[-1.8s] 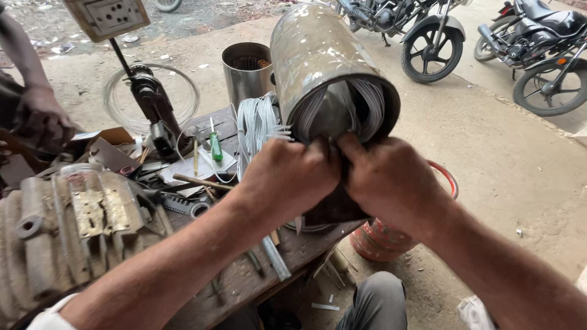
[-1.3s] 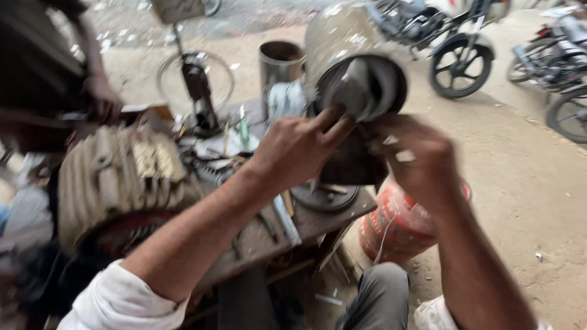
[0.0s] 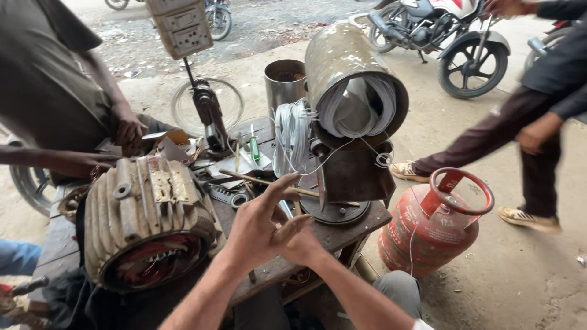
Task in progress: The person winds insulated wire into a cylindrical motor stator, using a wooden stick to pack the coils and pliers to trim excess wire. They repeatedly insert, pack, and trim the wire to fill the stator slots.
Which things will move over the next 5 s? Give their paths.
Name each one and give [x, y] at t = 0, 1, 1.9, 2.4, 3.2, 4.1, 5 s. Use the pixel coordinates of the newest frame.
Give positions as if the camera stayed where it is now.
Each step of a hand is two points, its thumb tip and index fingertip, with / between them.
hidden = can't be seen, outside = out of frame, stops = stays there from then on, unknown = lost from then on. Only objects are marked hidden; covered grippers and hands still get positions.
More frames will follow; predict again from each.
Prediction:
rusty metal swivel stand: [350, 172] [380, 169] stops
dark metal pliers: hidden [443, 136] [424, 136] [425, 139] [459, 181] [482, 144] [470, 148]
translucent white plastic sheet: [356, 112] [356, 112] [380, 118] [395, 122] [394, 142] [409, 126] [405, 130]
left hand: [309, 222]/[293, 173] [373, 199]/[382, 174] [370, 116]/[414, 58] [370, 120]/[414, 59] [367, 118]/[413, 62] [370, 118]/[415, 61] [427, 213]/[425, 172]
right hand: [265, 237]/[264, 219] [464, 167]/[474, 155] [421, 154]/[439, 143] [449, 159]/[454, 158] [472, 217]/[492, 204] [493, 180]/[518, 168] [475, 179]/[489, 163]

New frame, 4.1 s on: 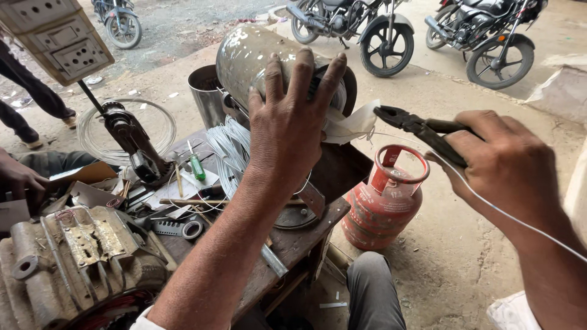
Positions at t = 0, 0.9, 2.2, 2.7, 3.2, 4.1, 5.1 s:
cylindrical motor stator: [283, 78] [287, 84] [287, 84] [287, 84] [288, 84] [309, 95] [285, 83]
dark metal pliers: [417, 126] [408, 131] [421, 164] [418, 162] [576, 181] [300, 266] [344, 126]
translucent white plastic sheet: [352, 124] [349, 129] [354, 131] [354, 137] [495, 123] [249, 244] [241, 289]
left hand: [311, 118]/[343, 56] [384, 202]/[374, 164] [355, 202]/[352, 173] [327, 153]/[317, 118] [320, 141]/[288, 67] [255, 249]/[224, 208] [283, 157]/[287, 73]
right hand: [433, 158]/[451, 144] [418, 160]/[427, 143] [434, 194]/[447, 180] [432, 191]/[445, 176] [541, 248]/[534, 232] [308, 286]/[307, 290] [377, 128]/[382, 113]

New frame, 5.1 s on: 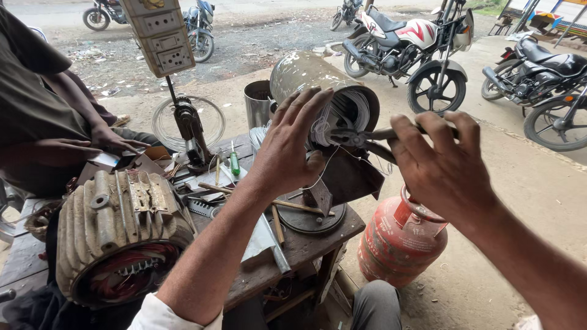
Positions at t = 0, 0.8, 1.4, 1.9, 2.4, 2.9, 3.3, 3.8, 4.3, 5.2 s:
dark metal pliers: [365, 139] [349, 134] [342, 136] [346, 126] [336, 140] [342, 136] [343, 138] [339, 140] [327, 142] [339, 157]
translucent white plastic sheet: [328, 130] [328, 136] [320, 131] [327, 136] [314, 129] [320, 141] [321, 141] [316, 142] [310, 144] [319, 141]
left hand: [308, 158]/[324, 88] [317, 125]/[329, 69] [334, 151]/[325, 75] [309, 138]/[320, 79] [311, 136]/[324, 80] [317, 156]/[321, 105] [336, 152]/[325, 97] [314, 158]/[315, 93] [337, 156]/[317, 89] [332, 142]/[313, 78]
right hand: [393, 145]/[400, 133] [385, 128]/[372, 110] [380, 132]/[364, 113] [388, 120]/[375, 107] [381, 140]/[368, 122] [392, 138]/[381, 122] [388, 136]/[374, 118] [383, 140]/[365, 123] [378, 134]/[368, 115] [375, 148]/[357, 127]

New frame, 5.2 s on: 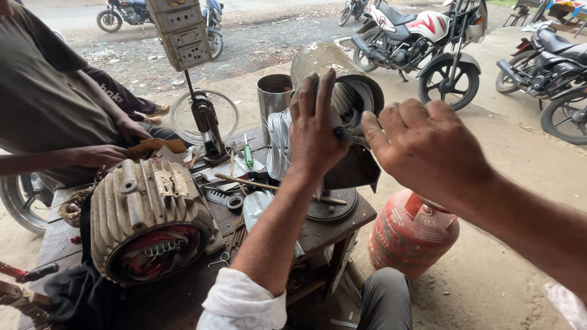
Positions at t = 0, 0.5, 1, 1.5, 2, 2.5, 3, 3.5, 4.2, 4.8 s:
rusty metal swivel stand: [349, 171] [349, 171] [349, 171] [349, 171] [349, 171] [349, 171] [349, 171] [349, 171] [303, 166] [311, 168]
dark metal pliers: [356, 136] [387, 155] [401, 282] [325, 255] [309, 223] [301, 218] stops
translucent white plastic sheet: [338, 119] [345, 131] [301, 295] [284, 212] [280, 206] stops
left hand: [345, 130]/[328, 67] [326, 175]/[294, 128] [235, 248]/[219, 230] [255, 271]/[239, 252] [294, 180]/[267, 152] [329, 123]/[297, 89] [314, 166]/[305, 144] [309, 133]/[273, 95] [311, 117]/[274, 78] [305, 114]/[288, 97]
right hand: [389, 131]/[371, 111] [441, 165]/[417, 139] [400, 296]/[397, 257] [331, 273]/[327, 273] [313, 232]/[317, 222] [372, 187]/[388, 161] [335, 204]/[338, 186] [355, 149]/[355, 128] [325, 178]/[322, 163] [328, 171]/[332, 165]

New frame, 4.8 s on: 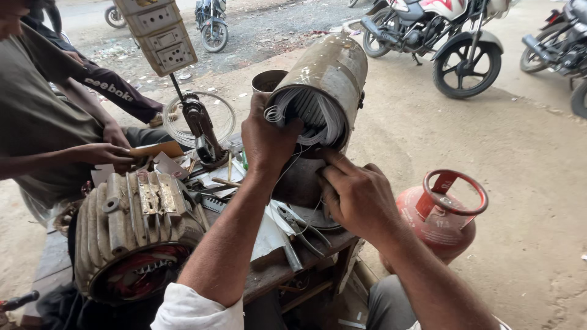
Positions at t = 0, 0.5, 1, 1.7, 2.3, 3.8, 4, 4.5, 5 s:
cylindrical motor stator: [318, 93] [331, 88] [329, 87] [336, 85] [335, 94] stops
rusty metal swivel stand: [303, 182] [324, 180] [324, 180] [324, 180] [324, 180] [324, 180] [324, 180] [324, 180] [324, 168]
short thin wooden stick: hidden hidden hidden hidden hidden [319, 250] [333, 245] [356, 131] [354, 128]
left hand: [297, 120]/[278, 101] [313, 124]/[290, 87] [324, 126]/[296, 101] [343, 136]/[307, 81] [249, 199]/[236, 173] [298, 263]/[291, 248] [311, 249]/[303, 228] [319, 229]/[319, 198] [345, 195]/[346, 177]
right hand: [323, 184]/[327, 176] [359, 163]/[351, 146] [361, 146]/[346, 132] [387, 150]/[379, 139] unknown

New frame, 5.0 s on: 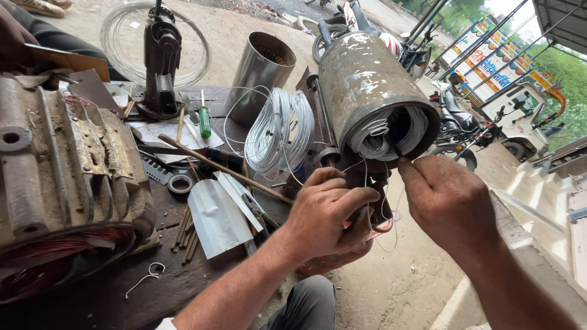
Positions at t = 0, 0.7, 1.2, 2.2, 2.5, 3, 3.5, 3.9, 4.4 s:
rusty metal swivel stand: [353, 179] [355, 179] [353, 175] [350, 191] stops
short thin wooden stick: hidden hidden hidden hidden [181, 233] [181, 234] [189, 237] [292, 287] [409, 197]
left hand: [366, 212]/[375, 196] [368, 205]/[376, 185] [361, 207]/[375, 187] [355, 240]/[366, 210] [200, 260]/[196, 236] [184, 255]/[173, 233] [164, 274]/[130, 252] [249, 294]/[235, 247] [302, 188]/[293, 144]
right hand: [407, 170]/[405, 167] [406, 166]/[398, 155] [408, 179]/[396, 148] [383, 160]/[380, 159] [364, 225]/[366, 219] [329, 284]/[330, 267] [347, 285]/[353, 273] [326, 294]/[333, 272] [422, 221]/[435, 220]

